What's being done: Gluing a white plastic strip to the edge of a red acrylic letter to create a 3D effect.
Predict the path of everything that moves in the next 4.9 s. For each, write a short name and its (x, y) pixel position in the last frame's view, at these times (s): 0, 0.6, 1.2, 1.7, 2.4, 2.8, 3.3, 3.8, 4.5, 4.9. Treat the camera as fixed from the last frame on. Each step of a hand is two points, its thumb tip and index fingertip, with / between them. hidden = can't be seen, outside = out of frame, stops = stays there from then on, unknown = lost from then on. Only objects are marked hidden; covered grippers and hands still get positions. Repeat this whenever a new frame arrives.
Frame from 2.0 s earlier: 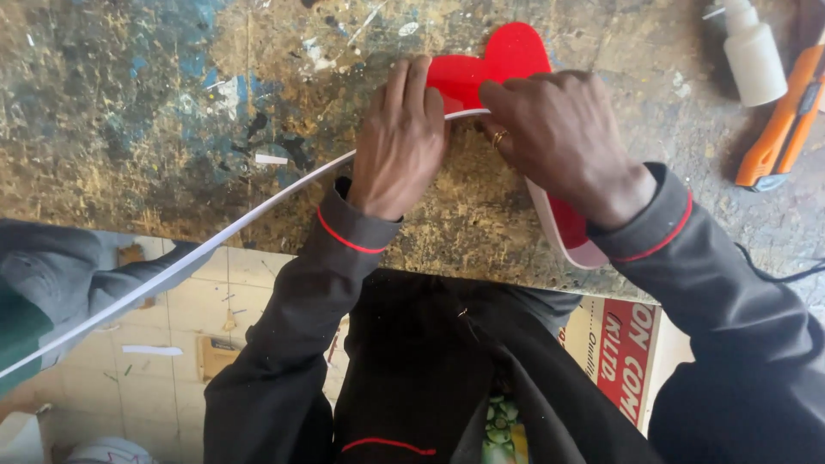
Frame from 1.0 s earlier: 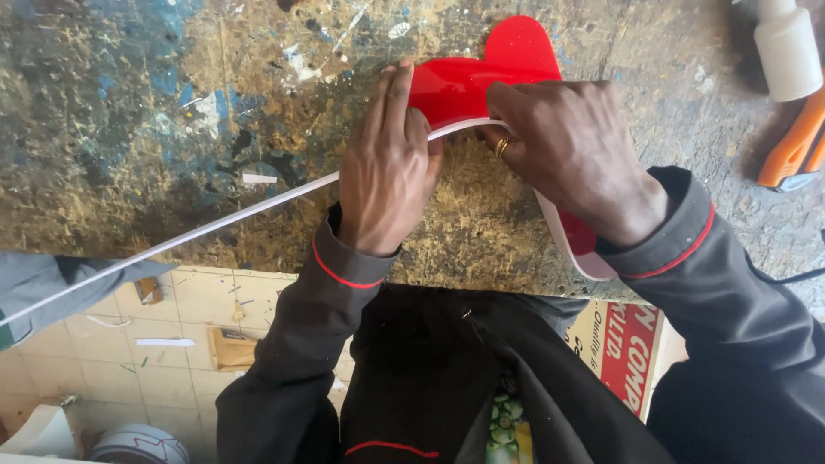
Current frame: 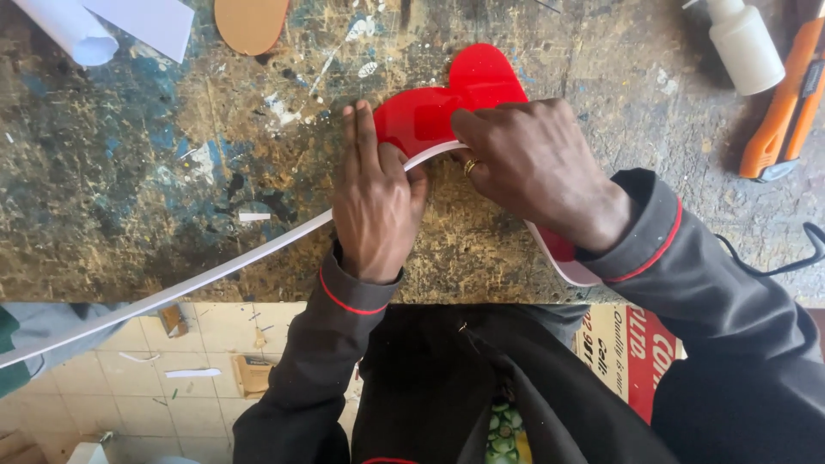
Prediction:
red acrylic letter: (490, 93) (488, 91) (485, 97) (484, 119) (500, 126) (494, 109) (500, 137) (445, 109) (460, 103) (486, 124)
white glue bottle with thin nozzle: hidden hidden hidden hidden hidden outside (504, 61) (488, 75) (508, 60) (529, 54)
left hand: (413, 169)/(392, 161) (416, 170)/(391, 161) (417, 173)/(387, 155) (413, 170)/(387, 153) (402, 160)/(393, 170) (414, 157)/(394, 165) (399, 151)/(393, 152) (396, 147)/(392, 152) stops
right hand: (498, 143)/(495, 156) (445, 138)/(482, 149) (479, 139)/(486, 156) (477, 186)/(525, 135) unknown

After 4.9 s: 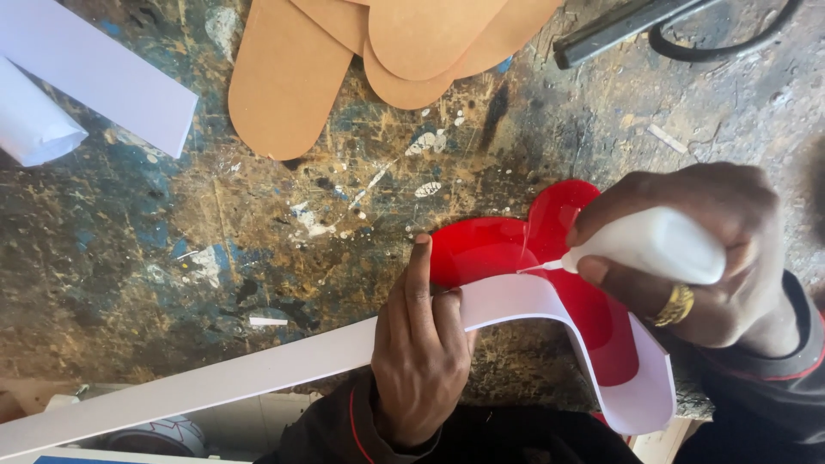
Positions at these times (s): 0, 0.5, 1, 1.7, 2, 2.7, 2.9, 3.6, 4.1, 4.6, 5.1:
red acrylic letter: (567, 284) (583, 277) (582, 276) (575, 295) (571, 296) (571, 304) (564, 307) (581, 277) (574, 235) (569, 233) (576, 267)
long white plastic strip: (485, 300) (486, 294) (489, 282) (486, 301) (486, 304) (486, 301) (483, 305) (483, 285) stops
white glue bottle with thin nozzle: (651, 246) (739, 111) (695, 109) stops
white spray bottle: outside outside outside (566, 213) (569, 210) (548, 224) (563, 220) outside stops
left hand: (449, 276)/(444, 293) (468, 282)/(449, 307) (453, 283)/(440, 289) (459, 282)/(446, 308) (448, 290)/(443, 301) (450, 284)/(440, 280) (443, 288)/(440, 296) (454, 281)/(443, 296) (457, 281)/(438, 289) (442, 284)/(436, 283) (463, 287)/(439, 293)
right hand: (589, 259)/(579, 247) (762, 167)/outside outside (533, 226)/(538, 196) (536, 228)/(564, 216) (524, 238)/(542, 228) (529, 247)/(551, 223) (736, 268)/outside (525, 297)/(539, 289) (529, 285)/(545, 290) (594, 393)/(617, 330)

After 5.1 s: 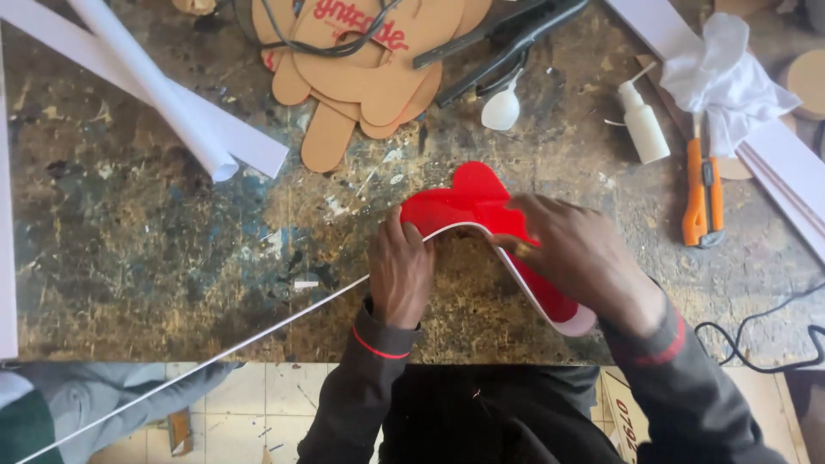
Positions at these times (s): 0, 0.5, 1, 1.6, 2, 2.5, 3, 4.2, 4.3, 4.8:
red acrylic letter: (487, 209) (490, 213) (483, 191) (488, 185) (486, 182) (495, 170) (501, 178) stops
long white plastic strip: (438, 232) (440, 234) (438, 221) (444, 218) (446, 219) (444, 222) (446, 222) (445, 216) (448, 218) (447, 225)
right hand: (498, 252)/(501, 214) (513, 278)/(519, 249) (519, 256)/(513, 238) (527, 248)/(518, 232) (511, 223)/(514, 203) (485, 206)/(472, 215) (488, 216)/(478, 224) (529, 214)/(524, 212) (502, 218)/(498, 215) (451, 212)/(473, 205)

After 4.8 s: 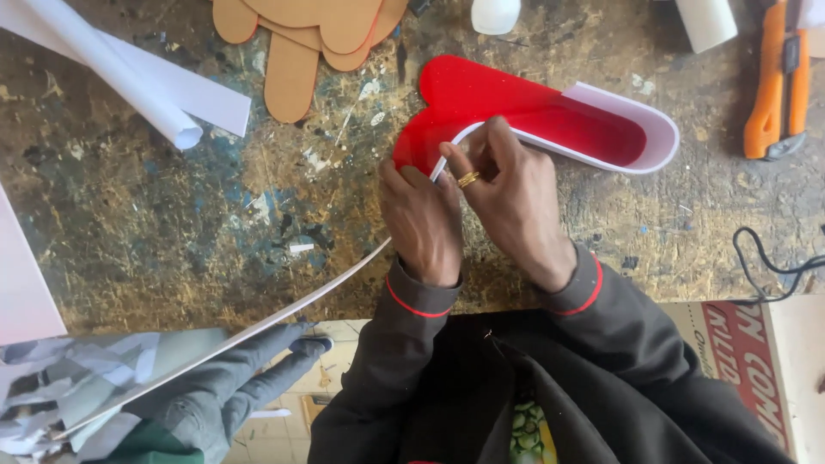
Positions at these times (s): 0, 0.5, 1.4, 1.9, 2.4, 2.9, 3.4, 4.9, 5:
red acrylic letter: (496, 99) (496, 100) (477, 87) (487, 84) (493, 76) (500, 59) (494, 67) stops
long white plastic strip: (441, 165) (434, 181) (442, 195) (445, 203) (448, 194) (473, 185) (498, 190) stops
left hand: (435, 177)/(411, 176) (424, 185)/(406, 194) (424, 223)/(424, 217) (377, 333)/(376, 319) (332, 309)/(352, 285) (351, 283)/(381, 264) (361, 265)/(397, 246) (476, 214)/(501, 197) (473, 210)/(499, 197)
right hand: (440, 153)/(467, 140) (428, 146)/(462, 193) (439, 158)/(476, 181) (458, 155)/(484, 174) (465, 151)/(473, 170) (471, 144)/(481, 150) (487, 152)/(498, 156) (490, 161)/(499, 172) (492, 166)/(500, 175)

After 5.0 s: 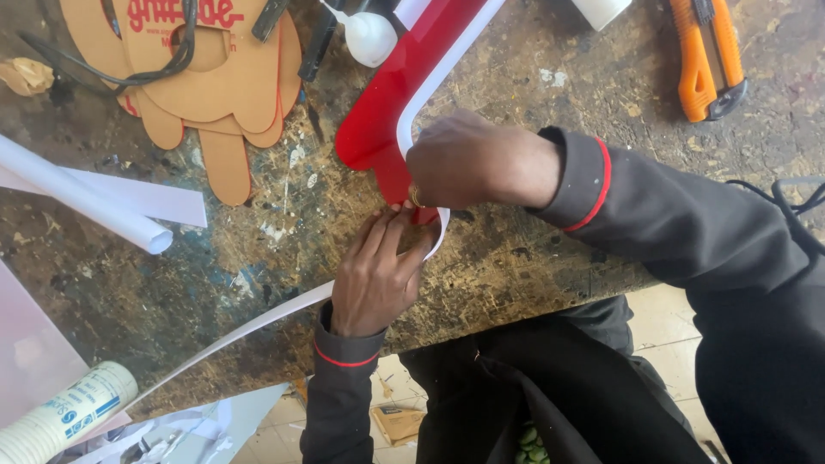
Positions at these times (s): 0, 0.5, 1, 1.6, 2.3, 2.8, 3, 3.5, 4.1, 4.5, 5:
red acrylic letter: (388, 103) (383, 110) (380, 119) (383, 111) (383, 110) (372, 114) (370, 112) (370, 111) (404, 98) (403, 91) (401, 91)
long white plastic strip: (443, 219) (438, 212) (439, 213) (438, 209) (441, 214) (394, 144) (403, 160) (427, 189) (432, 198) (434, 198) (439, 196)
left hand: (413, 247)/(435, 227) (402, 250)/(427, 228) (400, 244)/(425, 228) (399, 242)/(421, 227) (440, 237)/(425, 224) (440, 237)/(426, 226) (443, 232)/(427, 222) (427, 250)/(423, 210) (424, 196)/(415, 154) (420, 173)/(428, 161) (423, 151)/(426, 162)
right hand: (429, 191)/(443, 195) (398, 181)/(442, 174) (447, 176)/(425, 186) (454, 174)/(412, 198) (396, 192)/(412, 167) (422, 200)/(427, 196) (425, 196)/(446, 194) (423, 211)/(445, 195) (428, 222)/(446, 208) (428, 227)/(447, 208) (435, 229)/(450, 192)

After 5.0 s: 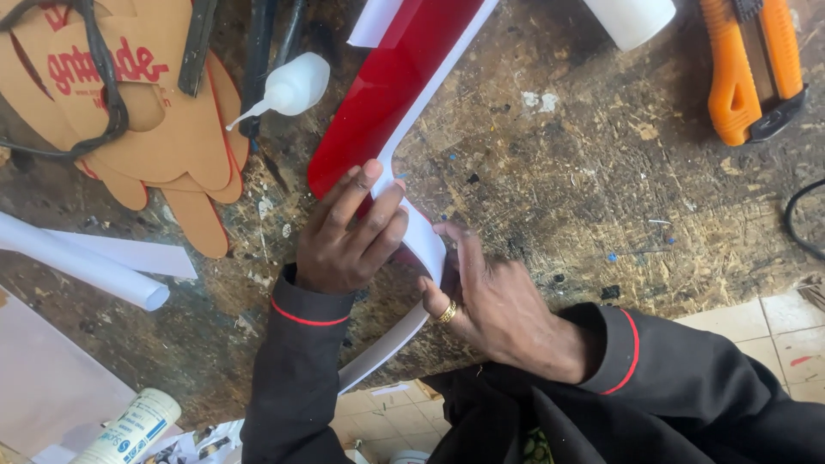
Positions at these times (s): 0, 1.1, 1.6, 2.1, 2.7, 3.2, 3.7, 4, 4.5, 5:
red acrylic letter: (366, 126) (365, 162) (364, 153) (356, 152) stops
long white plastic strip: (424, 242) (436, 257) (440, 244) (436, 238) (437, 236) (434, 237) stops
left hand: (401, 192)/(404, 210) (432, 293)/(429, 264) (421, 287)/(429, 272) (414, 280)/(426, 266) (405, 279)/(425, 264) (396, 282)/(428, 256) (391, 282)/(423, 255) (390, 280)/(423, 252) (452, 259)/(422, 259) (424, 250)/(421, 252)
right hand: (423, 282)/(439, 228) (451, 206)/(396, 242) (452, 208)/(412, 237) (442, 210)/(413, 238) (449, 218)/(415, 241) (442, 216)/(418, 239) (446, 221)/(417, 241) stops

